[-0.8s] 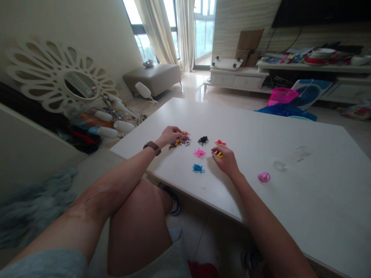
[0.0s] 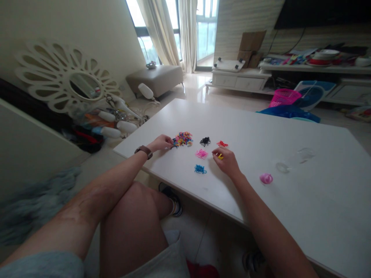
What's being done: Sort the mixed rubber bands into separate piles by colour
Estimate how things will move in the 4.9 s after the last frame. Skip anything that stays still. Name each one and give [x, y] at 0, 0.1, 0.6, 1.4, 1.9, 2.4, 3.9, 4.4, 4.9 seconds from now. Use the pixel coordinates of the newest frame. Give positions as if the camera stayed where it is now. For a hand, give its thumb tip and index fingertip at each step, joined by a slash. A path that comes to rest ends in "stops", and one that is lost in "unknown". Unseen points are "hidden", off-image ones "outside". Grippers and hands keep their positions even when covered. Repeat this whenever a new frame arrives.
small bunch of mixed rubber bands: hidden hidden hidden hidden hidden [176, 143] [182, 150] [184, 150] [188, 151]
left hand: [174, 147]/[173, 147] [174, 147]/[172, 146] [175, 145]/[173, 146] [177, 145]/[174, 145] [179, 146]/[178, 144] [179, 144]/[179, 142] [180, 152]/[181, 152] [182, 152]/[184, 152] [188, 153]/[188, 154]

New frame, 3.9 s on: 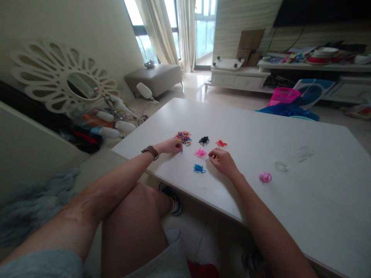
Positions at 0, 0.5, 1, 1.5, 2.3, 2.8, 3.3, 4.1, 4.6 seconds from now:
small bunch of mixed rubber bands: [181, 150] [183, 150] [187, 151] [185, 152] [196, 160] [200, 165] [202, 161] [203, 158] [203, 154]
left hand: [180, 151]/[181, 152] [182, 152]/[183, 152] [188, 153]/[187, 154] [183, 154]/[184, 155] [194, 160]/[195, 162] [197, 166]/[200, 168] [201, 164]/[201, 164] [202, 161]/[202, 161] [202, 155]/[203, 156]
right hand: [211, 158]/[209, 159] [211, 158]/[209, 160] [211, 158]/[209, 160] [211, 159]/[209, 160] [211, 159]/[208, 160] [210, 159]/[208, 160] [203, 164]/[201, 163] [225, 145]/[225, 147] [220, 147]/[219, 148]

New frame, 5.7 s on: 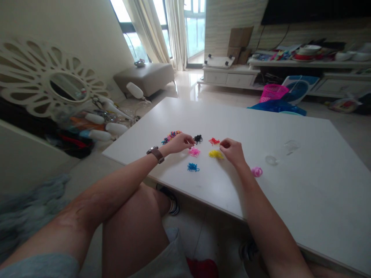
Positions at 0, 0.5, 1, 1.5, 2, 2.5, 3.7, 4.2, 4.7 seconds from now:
small bunch of mixed rubber bands: hidden hidden hidden hidden hidden hidden [173, 139] [184, 145] [195, 149]
left hand: [193, 147]/[194, 146] [182, 139]/[182, 139] [169, 139]/[169, 138] [168, 148]/[167, 147] [170, 148]/[169, 147] [173, 144]/[169, 144] [176, 139]/[173, 141] [187, 144]/[185, 142] [198, 152]/[197, 149]
right hand: [222, 146]/[220, 146] [223, 152]/[221, 153] [221, 150]/[219, 154] [220, 147]/[219, 150] [219, 147]/[218, 150] [219, 148]/[218, 150] [218, 148]/[217, 151] [210, 150]/[209, 152] [198, 158]/[193, 155]

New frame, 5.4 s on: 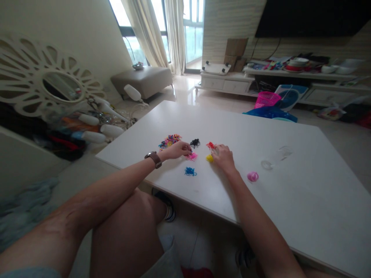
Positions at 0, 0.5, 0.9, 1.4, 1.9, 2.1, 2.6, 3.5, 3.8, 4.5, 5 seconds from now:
left hand: [191, 154]/[191, 154] [193, 155]/[191, 155] [195, 156]/[193, 155] [196, 158]/[193, 157] [192, 158]/[191, 155] [191, 158]/[190, 156] [190, 147]/[189, 147] [183, 138]/[183, 137] [179, 144]/[179, 142] [180, 147]/[181, 149] [191, 148]/[190, 147]
right hand: [212, 151]/[212, 148] [199, 159]/[196, 157] [197, 163]/[191, 159] [197, 163]/[193, 163] [193, 173]/[198, 178] [192, 173]/[198, 178] [194, 171]/[196, 174] [195, 167]/[197, 170] [197, 164]/[199, 167] [202, 161]/[203, 164] [196, 149]/[195, 147]

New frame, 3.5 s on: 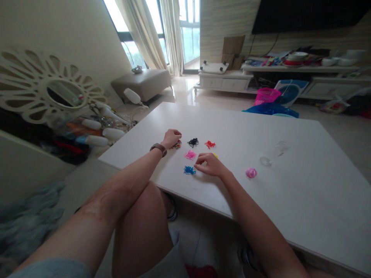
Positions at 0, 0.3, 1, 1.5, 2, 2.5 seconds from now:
left hand: [183, 138]/[182, 137] [179, 144]/[178, 142] [180, 147]/[181, 149] [190, 148]/[190, 147] stops
right hand: [195, 166]/[197, 169] [197, 163]/[199, 166] [202, 159]/[202, 163] [196, 148]/[194, 147] [195, 147]/[193, 148] [203, 139]/[202, 140]

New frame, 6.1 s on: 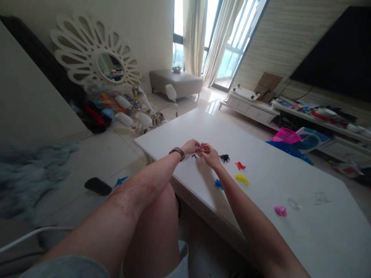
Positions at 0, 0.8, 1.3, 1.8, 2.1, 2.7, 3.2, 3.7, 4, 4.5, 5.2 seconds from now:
blue rubber band: hidden hidden hidden hidden hidden [212, 154] [220, 157] [219, 180] [219, 181] hidden hidden
red rubber band: hidden hidden hidden hidden hidden hidden hidden hidden hidden [225, 171] [239, 166]
left hand: [200, 149]/[201, 151] [204, 153]/[206, 152] [204, 156]/[207, 151] [205, 157]/[209, 151] [206, 158]/[210, 151] [203, 155]/[206, 151] [208, 154]/[210, 153] [214, 168]/[215, 165] [216, 172]/[216, 171] [225, 173]/[224, 172] [219, 163]/[219, 164]
right hand: [201, 152]/[201, 148] [206, 151]/[205, 151] [205, 154]/[203, 152] [208, 154]/[205, 155] [209, 155]/[208, 155] [213, 154]/[213, 155] [221, 158]/[221, 159] [221, 183]/[220, 182] [222, 181]/[220, 181] [227, 173]/[226, 173] [241, 166]/[239, 166]

